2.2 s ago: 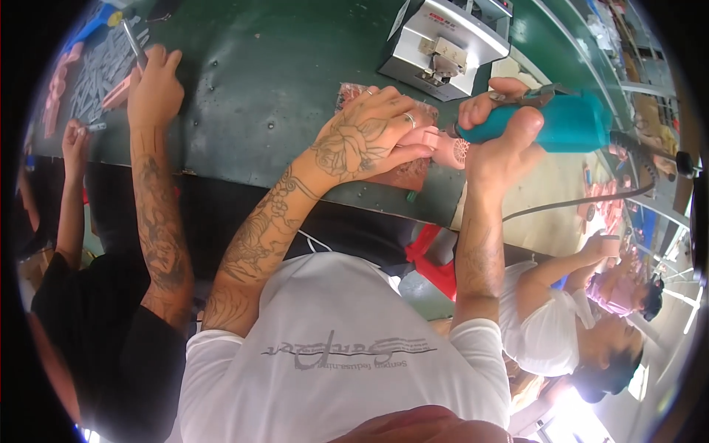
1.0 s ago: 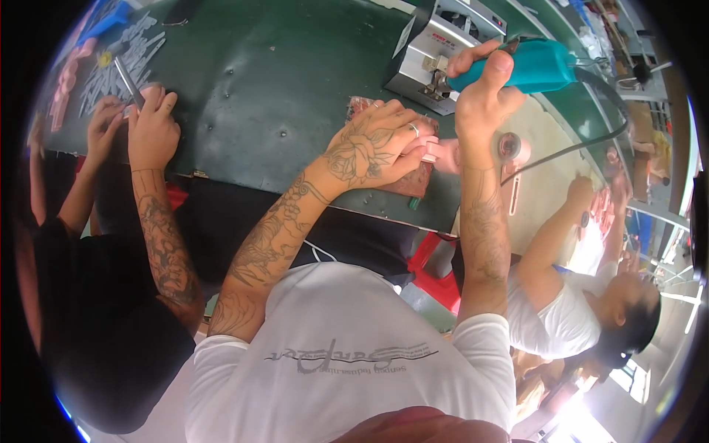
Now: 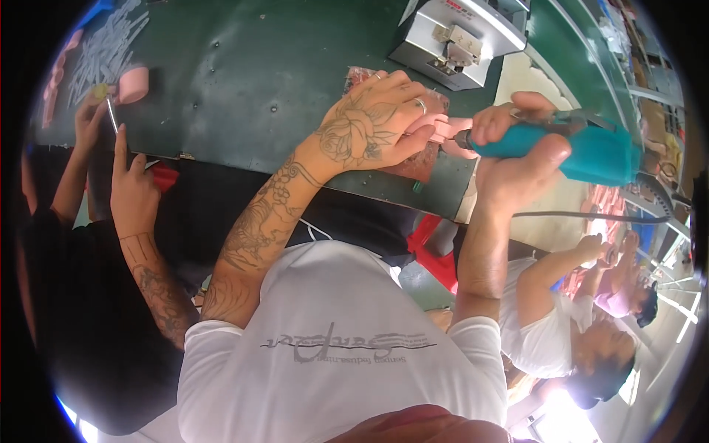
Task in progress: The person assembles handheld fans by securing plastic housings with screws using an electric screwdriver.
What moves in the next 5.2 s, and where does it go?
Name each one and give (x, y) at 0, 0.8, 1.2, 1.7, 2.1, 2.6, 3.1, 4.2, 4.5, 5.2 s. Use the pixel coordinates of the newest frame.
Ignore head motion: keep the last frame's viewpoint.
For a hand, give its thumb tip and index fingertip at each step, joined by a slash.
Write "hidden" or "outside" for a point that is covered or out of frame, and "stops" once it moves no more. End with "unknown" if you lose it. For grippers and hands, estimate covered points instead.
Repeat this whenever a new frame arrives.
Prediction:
teal electric screwdriver: (559, 146) (548, 144) (551, 229) (534, 252) (531, 268) (526, 225) (583, 87) (546, 108) (548, 105) (543, 51)
pink handheld fan: (443, 128) (444, 129) (437, 150) (137, 104) stops
pink handheld fan: (532, 157) (532, 157) (532, 157) (532, 157) (532, 143) (479, 143) (451, 140) (445, 131) (448, 130) (444, 138)
left hand: (423, 130)/(437, 112) (423, 129)/(431, 116) (396, 138)/(411, 133) (434, 90)/(436, 67) (514, 190)/(519, 169) (429, 136)/(441, 113) (434, 136)/(432, 108) (429, 145)/(424, 111) (429, 143)/(423, 109) (422, 135)/(421, 112)
right hand: (566, 150)/(509, 93) (527, 144)/(490, 118) (560, 257)/(522, 182) (526, 272)/(496, 212) (519, 286)/(501, 225) (516, 238)/(488, 175) (568, 58)/(525, 47) (525, 91)/(489, 75) (524, 89)/(489, 88) (517, 25)/(495, 24)

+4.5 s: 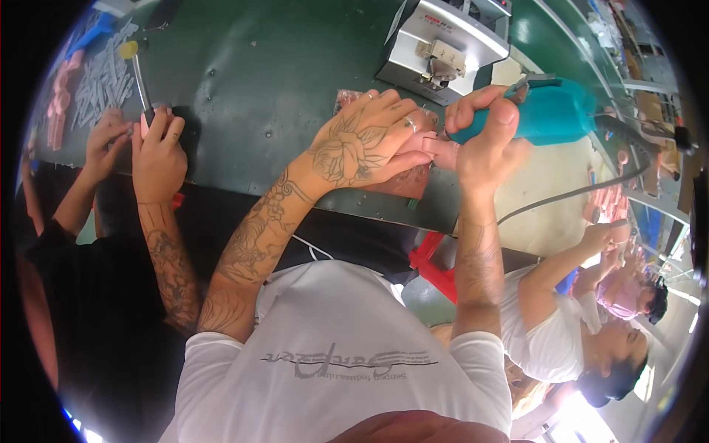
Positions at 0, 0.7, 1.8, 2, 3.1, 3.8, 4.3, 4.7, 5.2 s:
teal electric screwdriver: (534, 113) (525, 58) (531, 143) (532, 147) (530, 293) (522, 225) (561, 81) (522, 45) (547, 121)
pink handheld fan: (434, 148) (433, 150) (429, 144) (427, 154) (138, 135) stops
pink handheld fan: hidden hidden (524, 194) (524, 194) (534, 161) (440, 164) (439, 156) (429, 150) (436, 151)
left hand: (422, 162)/(414, 128) (415, 154)/(412, 130) (414, 146)/(412, 131) (412, 158)/(420, 142) (535, 172)/(527, 163) (421, 168)/(423, 148) (426, 159)/(425, 138) (424, 165)/(421, 133) (421, 165)/(420, 129)
right hand: (506, 100)/(476, 101) (495, 34)/(475, 36) (505, 131)/(480, 125) (516, 137)/(482, 127) (514, 312)/(499, 252) (529, 250)/(491, 183) (548, 64)/(503, 45) (497, 30)/(474, 35) (542, 121)/(490, 89)

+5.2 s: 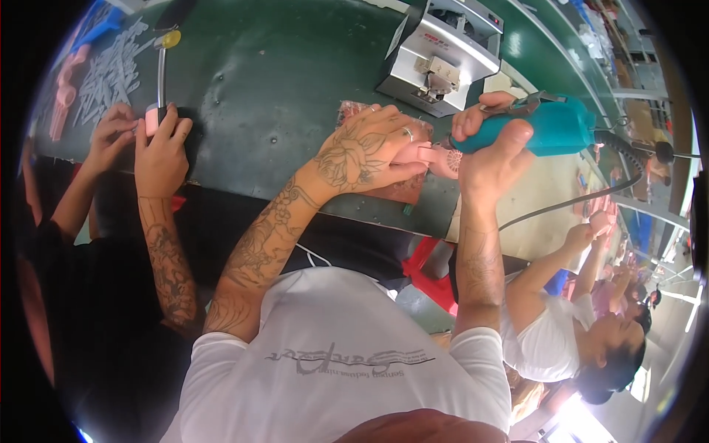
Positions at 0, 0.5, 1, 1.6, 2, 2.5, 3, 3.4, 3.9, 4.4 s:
teal electric screwdriver: (534, 127) (523, 127) (537, 82) (543, 145) (523, 155) (522, 157) (570, 154) (533, 130) (543, 246) (530, 232)
pink handheld fan: (432, 156) (426, 152) (431, 157) (433, 159) (427, 157) (428, 159) (430, 153) (236, 42) (158, 121) (158, 121)
pink handheld fan: hidden hidden hidden hidden hidden hidden hidden (526, 185) (526, 162) (487, 173)
left hand: (417, 171)/(416, 137) (418, 170)/(415, 138) (417, 165)/(421, 143) (412, 162)/(413, 143) (407, 159)/(421, 142) (413, 157)/(413, 145) (389, 147)/(409, 137) (280, 57)/(279, 33) (528, 180)/(525, 163) (460, 177)/(465, 163)
right hand: (529, 127)/(482, 100) (503, 121)/(471, 112) (516, 59)/(488, 49) (552, 142)/(495, 99) (522, 163)/(476, 122) (501, 159)/(469, 139) (594, 157)/(554, 114) (519, 114)/(514, 106) (539, 244)/(530, 208) (519, 231)/(509, 197)

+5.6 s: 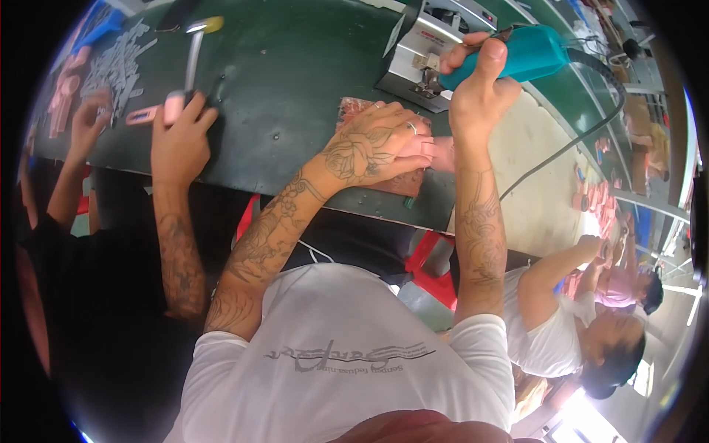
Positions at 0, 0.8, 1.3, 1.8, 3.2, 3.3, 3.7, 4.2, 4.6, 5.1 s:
teal electric screwdriver: (514, 58) (522, 123) (518, 103) (514, 60) (519, 140) (523, 150) (551, 194) (538, 190) (534, 123) (521, 130)
pink handheld fan: (431, 151) (434, 148) (431, 148) (428, 150) (437, 153) (443, 156) (428, 145) (244, 44) (169, 112) (169, 112)
left hand: (425, 164)/(421, 136) (420, 166)/(417, 136) (418, 163)/(417, 134) (420, 160)/(421, 135) (414, 147)/(418, 132) (415, 159)/(422, 142) (379, 141)/(390, 129) (259, 70)/(251, 42) (352, 94)/(353, 74) (350, 95)/(346, 88)
right hand: (492, 39)/(462, 42) (506, 111)/(473, 105) (505, 88)/(474, 85) (484, 41)/(465, 47) (487, 138)/(465, 126) (512, 151)/(478, 128) (565, 201)/(535, 156) (541, 190)/(517, 156) (535, 110)/(511, 95) (501, 117)/(498, 105)

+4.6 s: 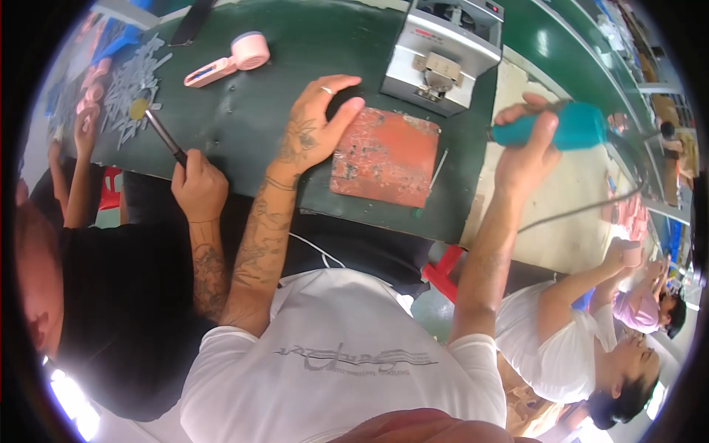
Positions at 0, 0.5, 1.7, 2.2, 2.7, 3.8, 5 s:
teal electric screwdriver: (552, 127) (537, 136) (536, 137) (564, 247) (534, 223) (508, 50) (522, 106)
pink handheld fan: hidden hidden (546, 188) (531, 149) (452, 158) (429, 151) (430, 149)
left hand: (357, 102)/(358, 81) (357, 103)/(354, 95) (460, 112)/(470, 98) (523, 186)/(520, 167) (425, 168)/(446, 146) (431, 169)/(426, 137) (428, 166)/(422, 137)
right hand: (550, 113)/(527, 97) (513, 121)/(513, 109) (506, 132)/(518, 114) (548, 235)/(557, 212) (528, 238)/(502, 172) (485, 41)/(466, 34) (489, 98)/(472, 101)

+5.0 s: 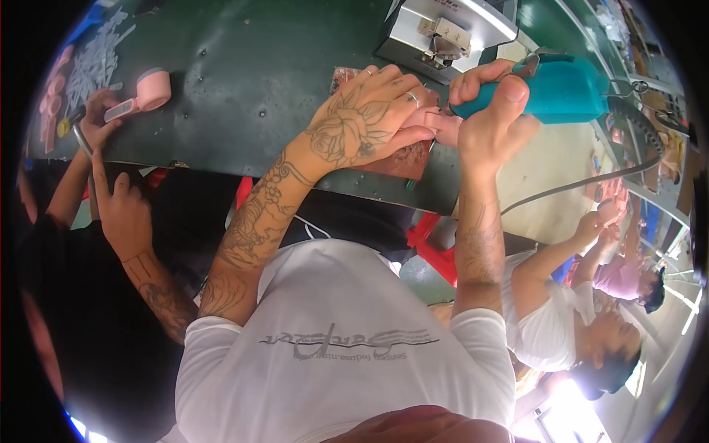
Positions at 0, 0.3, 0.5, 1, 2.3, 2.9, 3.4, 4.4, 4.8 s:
teal electric screwdriver: (543, 92) (543, 78) (561, 46) (562, 80) (566, 168) (558, 218) (547, 252) (584, 183) (543, 32)
pink handheld fan: (435, 122) (436, 122) (440, 123) (439, 123) (448, 150) (274, 49) (240, 37) stops
pink handheld fan: hidden hidden hidden hidden hidden (555, 147) (555, 147) (455, 151) (434, 137)
left hand: (425, 137)/(418, 106) (423, 137)/(417, 106) (419, 134)/(423, 105) (415, 132)/(423, 103) (412, 147)/(430, 127) (249, 63)/(252, 40) (529, 157)/(523, 135) (429, 145)/(422, 122) (426, 149)/(425, 113)
right hand: (516, 80)/(484, 75) (533, 61)/(489, 51) (545, 24)/(501, 7) (548, 55)/(502, 34) (580, 165)/(528, 111) (566, 234)/(542, 160) (536, 270)/(515, 199) (604, 196)/(558, 112) (524, 14)/(487, 5)

